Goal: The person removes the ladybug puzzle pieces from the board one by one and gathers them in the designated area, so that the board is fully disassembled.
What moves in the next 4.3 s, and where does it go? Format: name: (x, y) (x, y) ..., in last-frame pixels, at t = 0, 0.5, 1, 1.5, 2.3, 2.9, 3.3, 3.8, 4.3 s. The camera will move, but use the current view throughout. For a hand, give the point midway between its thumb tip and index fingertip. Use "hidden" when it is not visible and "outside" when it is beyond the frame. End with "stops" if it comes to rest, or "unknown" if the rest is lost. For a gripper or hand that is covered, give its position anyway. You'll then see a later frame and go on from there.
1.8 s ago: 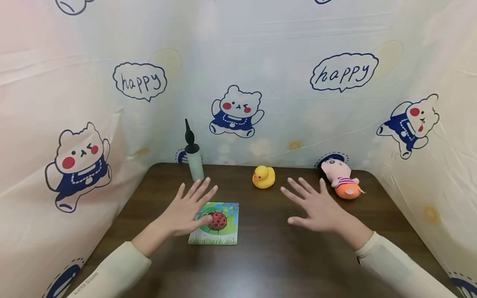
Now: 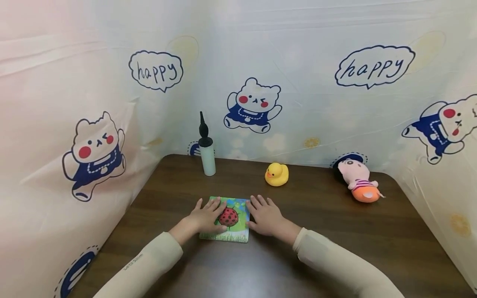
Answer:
right hand: (239, 214) (239, 210) (241, 206) (240, 206) (241, 205) (238, 208) (240, 211) (240, 207) (236, 208)

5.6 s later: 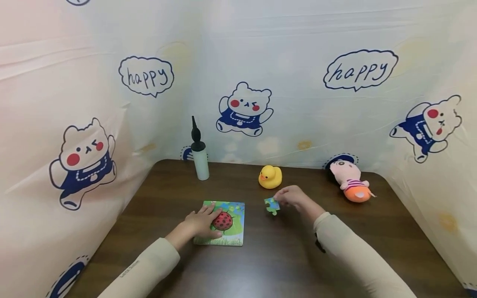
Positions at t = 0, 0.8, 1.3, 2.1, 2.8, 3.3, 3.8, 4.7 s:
blue and green corner puzzle piece: (272, 205) (314, 215) (324, 215) stops
right hand: (268, 199) (310, 209) (321, 211) (328, 214) (311, 188) (287, 179) (263, 181) (223, 203)

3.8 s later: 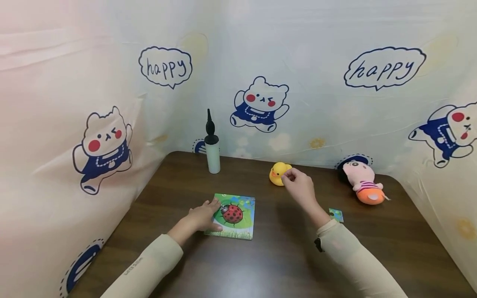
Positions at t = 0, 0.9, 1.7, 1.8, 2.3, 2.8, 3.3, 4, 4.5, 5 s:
blue, green and red edge puzzle piece: (235, 201) (235, 201) (235, 201) (235, 201) (235, 201) (234, 201) (234, 200) (258, 191) (293, 198) (302, 204)
right hand: (276, 178) (234, 198) (232, 205) (231, 204) (231, 204) (229, 200) (232, 197) (256, 188) (289, 194) (299, 201)

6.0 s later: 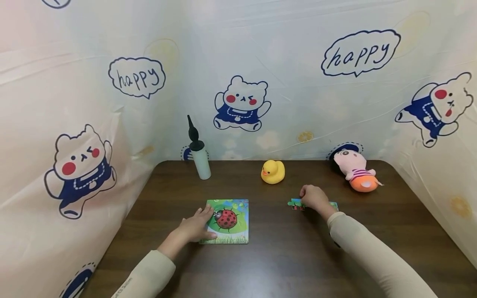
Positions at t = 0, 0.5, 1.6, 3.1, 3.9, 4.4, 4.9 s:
right hand: (296, 199) (284, 188) (238, 202) (203, 211) (205, 208) (203, 205) (209, 198)

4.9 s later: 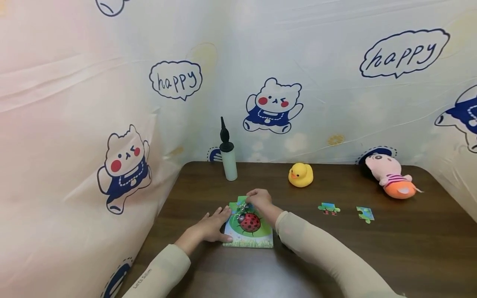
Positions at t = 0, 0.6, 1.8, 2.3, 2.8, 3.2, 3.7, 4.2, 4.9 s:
green corner puzzle piece: (243, 203) (273, 192) (300, 203) stops
right hand: (240, 199) (270, 188) (296, 199) (296, 201) (295, 193) (279, 204) (256, 221) stops

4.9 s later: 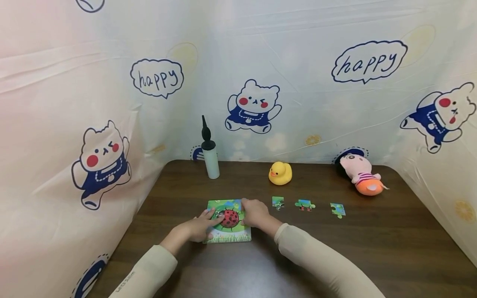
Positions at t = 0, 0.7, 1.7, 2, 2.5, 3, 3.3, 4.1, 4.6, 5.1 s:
red and light green puzzle piece: (241, 218) (239, 212) (289, 205) (302, 203) (321, 211) (338, 225) (341, 230) (345, 229) (345, 228) hidden
right hand: (235, 218) (237, 208) (288, 201) (301, 198) (320, 206) (336, 221) (340, 226) (344, 224) (333, 209) (299, 190)

